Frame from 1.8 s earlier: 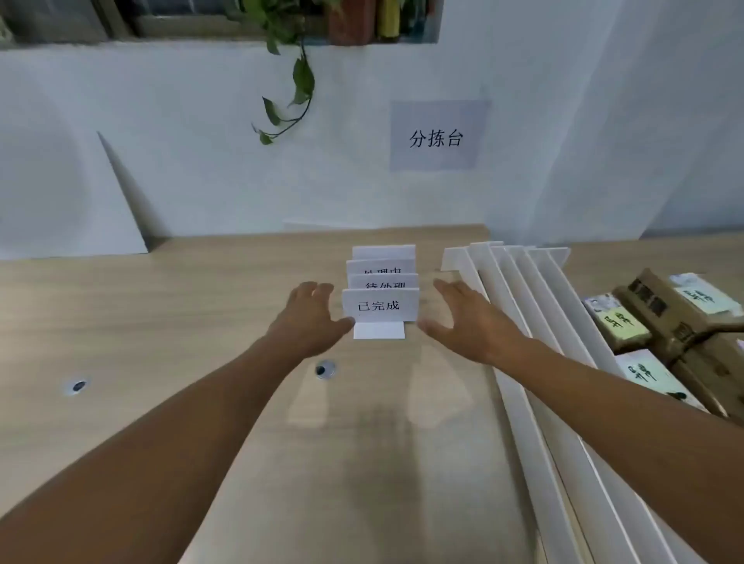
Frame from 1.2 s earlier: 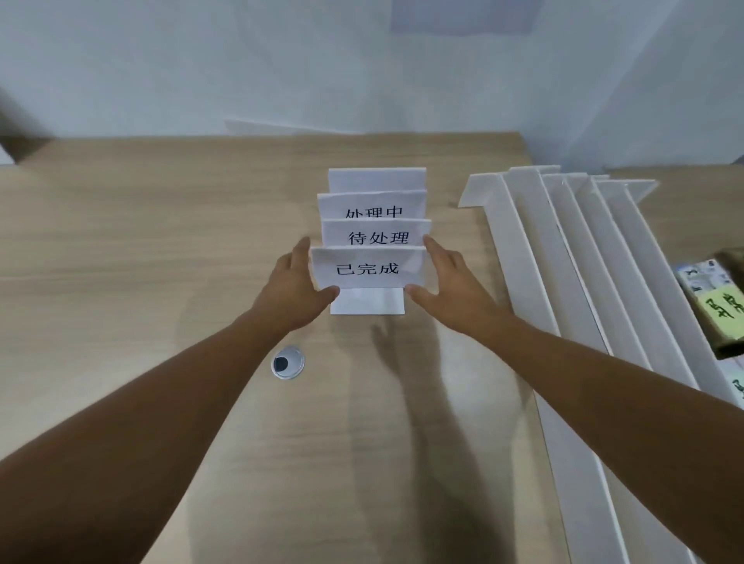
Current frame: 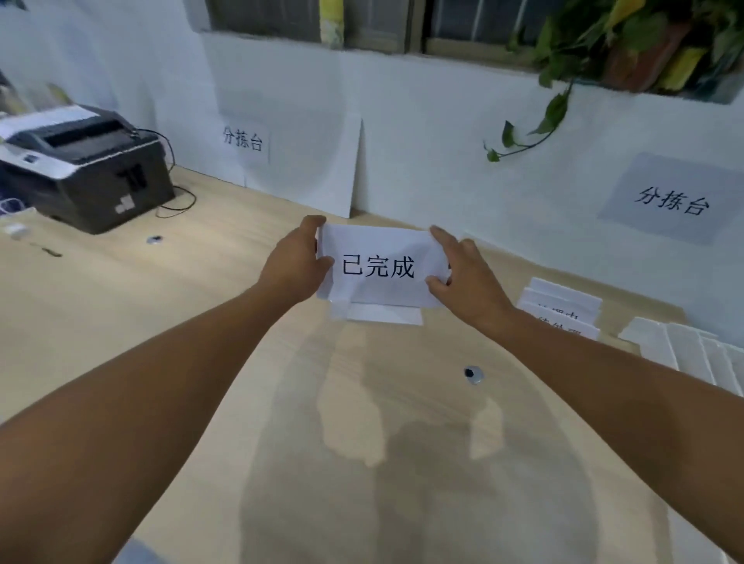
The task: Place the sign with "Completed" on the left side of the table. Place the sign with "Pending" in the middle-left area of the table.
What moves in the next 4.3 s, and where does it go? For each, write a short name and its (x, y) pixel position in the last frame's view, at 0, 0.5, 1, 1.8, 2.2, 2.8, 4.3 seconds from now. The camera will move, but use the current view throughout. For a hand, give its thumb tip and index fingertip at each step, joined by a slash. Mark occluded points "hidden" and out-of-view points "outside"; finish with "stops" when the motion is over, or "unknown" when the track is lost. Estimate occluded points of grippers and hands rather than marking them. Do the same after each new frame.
white Completed sign (已完成): (380, 269) (51, 250) (73, 230) (187, 208) (205, 220) stops
left hand: (328, 257)/(319, 218) outside (21, 225)/(20, 200) (165, 200)/(167, 188) (186, 212)/(190, 201) (180, 185)/(188, 169) (535, 346)/(534, 307)
right hand: (430, 275)/(435, 225) (110, 250)/(106, 197) (110, 229)/(109, 193) (205, 216)/(212, 201) (219, 227)/(227, 215) (203, 193)/(226, 173) (582, 403)/(633, 372)

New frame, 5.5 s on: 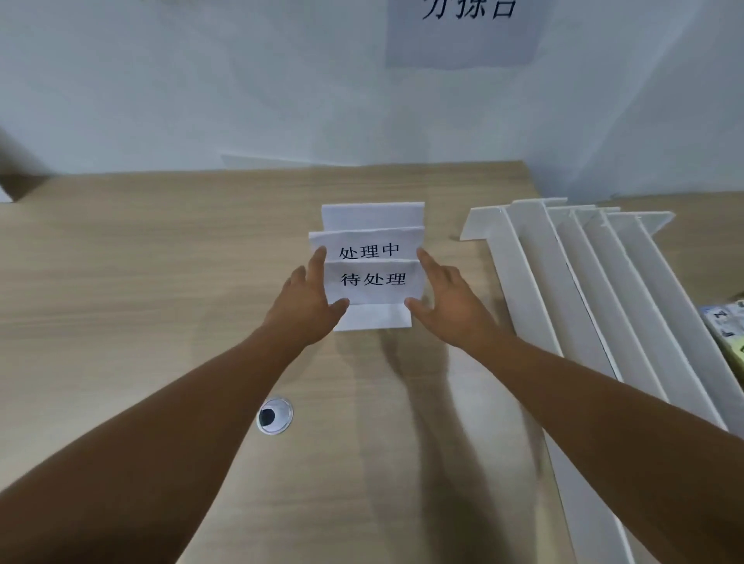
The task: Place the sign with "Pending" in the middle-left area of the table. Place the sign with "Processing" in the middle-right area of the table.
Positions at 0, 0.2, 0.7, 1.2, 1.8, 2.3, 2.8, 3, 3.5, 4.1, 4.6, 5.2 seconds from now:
white Pending sign (待处理): (373, 283) (376, 290) (305, 352) outside outside outside outside outside outside stops
left hand: (344, 300)/(318, 247) (345, 311)/(325, 257) (194, 393)/(158, 302) unknown
right hand: (409, 299)/(422, 248) (408, 312)/(424, 260) (358, 397)/(360, 292) unknown

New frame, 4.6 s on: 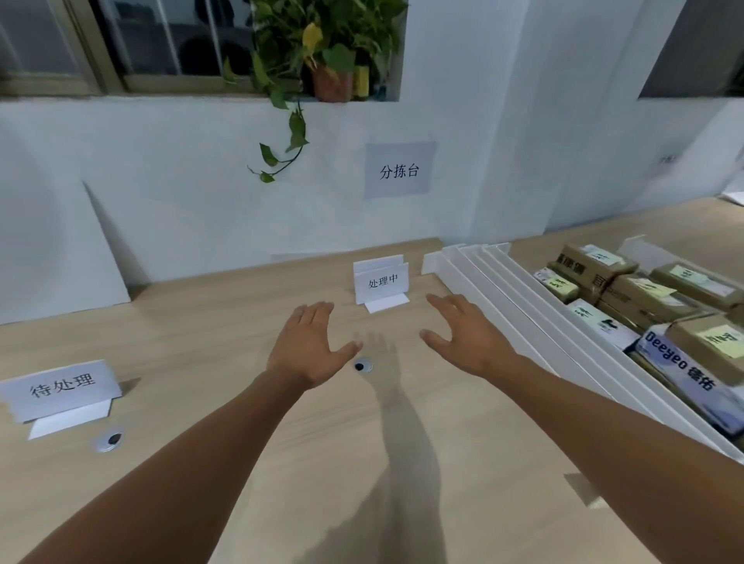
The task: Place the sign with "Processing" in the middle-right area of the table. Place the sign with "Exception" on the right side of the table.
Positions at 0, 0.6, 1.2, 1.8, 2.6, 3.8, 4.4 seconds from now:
white Processing sign (处理中): (382, 283) (382, 283) (382, 283) (381, 285) (322, 313) (261, 346) (261, 346)
left hand: (357, 339)/(327, 300) (389, 307)/(361, 283) (398, 284)/(376, 267) (378, 289)/(360, 270) (292, 326)/(288, 293) (290, 304)/(271, 281) (373, 276)/(350, 256)
right hand: (423, 330)/(430, 293) (429, 305)/(430, 277) (435, 278)/(432, 258) (406, 286)/(402, 262) (355, 301)/(344, 280) (336, 296)/(336, 274) (399, 264)/(399, 242)

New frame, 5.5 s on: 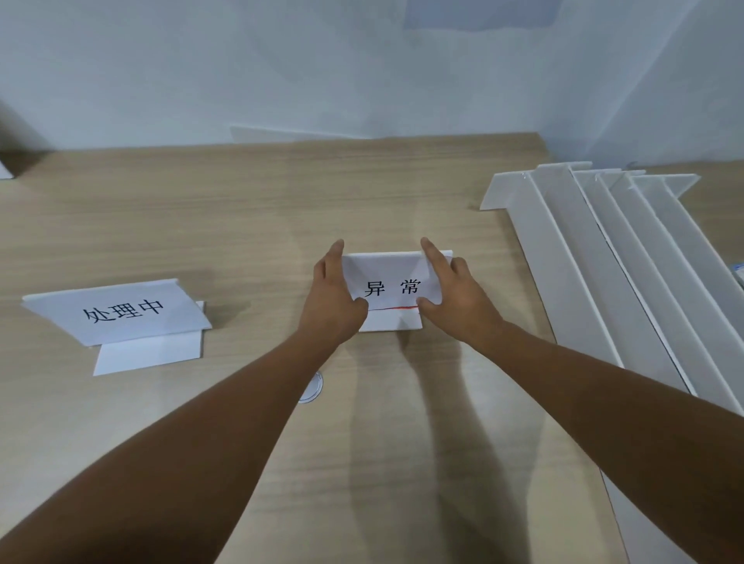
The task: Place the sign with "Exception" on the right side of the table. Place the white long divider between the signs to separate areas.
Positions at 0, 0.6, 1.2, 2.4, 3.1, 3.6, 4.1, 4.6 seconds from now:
long white divider: (577, 326) (577, 326) (604, 479) (260, 453) (270, 464) (270, 411) stops
long white divider: (620, 316) (620, 316) (691, 500) (545, 483) (534, 509) (550, 496) stops
long white divider: (657, 314) (657, 314) (657, 314) (657, 314) (657, 314) (657, 314) (657, 314) (645, 478)
long white divider: (688, 310) (688, 310) (688, 310) (688, 310) (688, 310) (688, 310) (688, 310) (682, 480)
left hand: (357, 300)/(336, 241) (522, 312)/(469, 248) (711, 529)/(675, 510) (231, 498)/(225, 501) (254, 496)/(247, 494) (284, 486)/(226, 449) outside outside
right hand: (419, 297)/(427, 238) (631, 338)/(663, 256) (733, 520)/(740, 515) (562, 493)/(588, 526) (544, 497)/(567, 534) (575, 497)/(605, 484) outside outside

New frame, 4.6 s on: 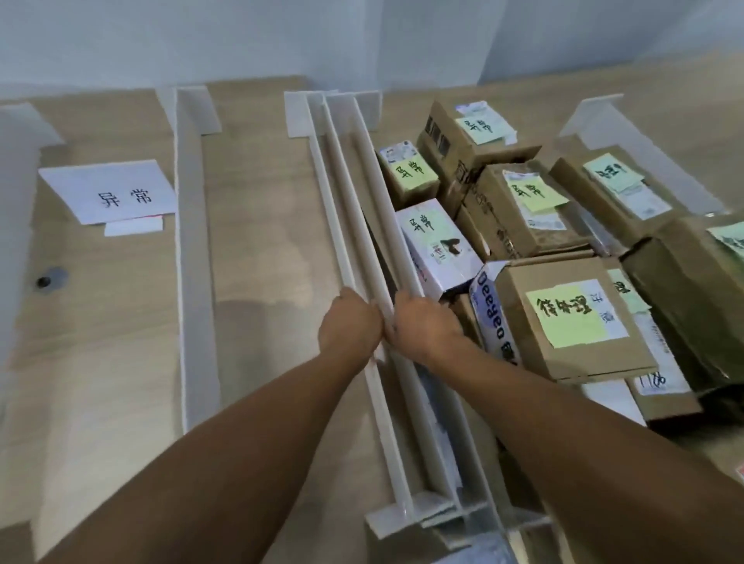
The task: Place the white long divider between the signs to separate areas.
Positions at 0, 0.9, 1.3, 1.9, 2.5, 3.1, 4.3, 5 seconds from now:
long white divider: (359, 314) (122, 230) outside outside outside outside hidden hidden
long white divider: (393, 314) (317, 220) outside outside outside outside hidden hidden
left hand: (370, 300)/(349, 300) (60, 239)/(61, 245) outside unknown
right hand: (386, 311)/(398, 311) (313, 205)/(323, 227) outside outside outside outside unknown

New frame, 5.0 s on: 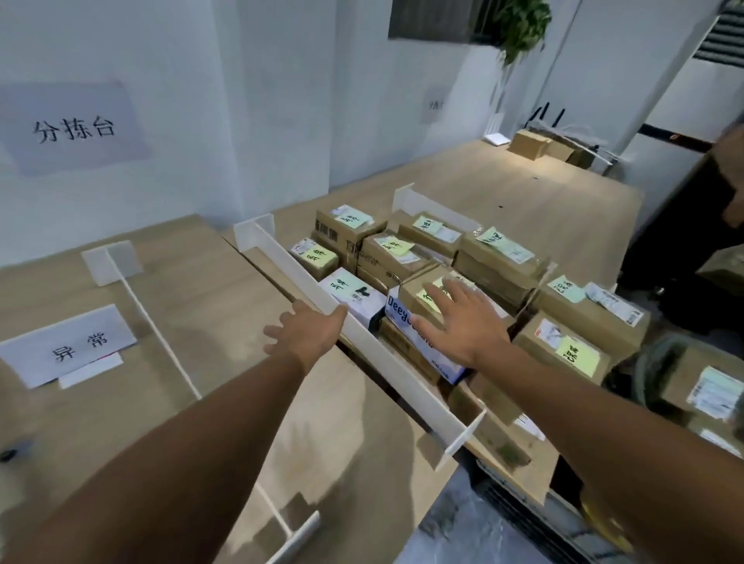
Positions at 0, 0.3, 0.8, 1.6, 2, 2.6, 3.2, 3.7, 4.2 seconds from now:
long white divider: (346, 326) (346, 326) (346, 326) (266, 373) outside hidden hidden hidden hidden
left hand: (345, 303)/(299, 308) (362, 299)/(323, 321) (394, 329)/(364, 350) (304, 376)/(290, 369) outside unknown
right hand: (413, 311)/(426, 278) (409, 278)/(407, 251) (427, 271)/(415, 251) (376, 267)/(356, 243) (58, 506)/(24, 418) unknown

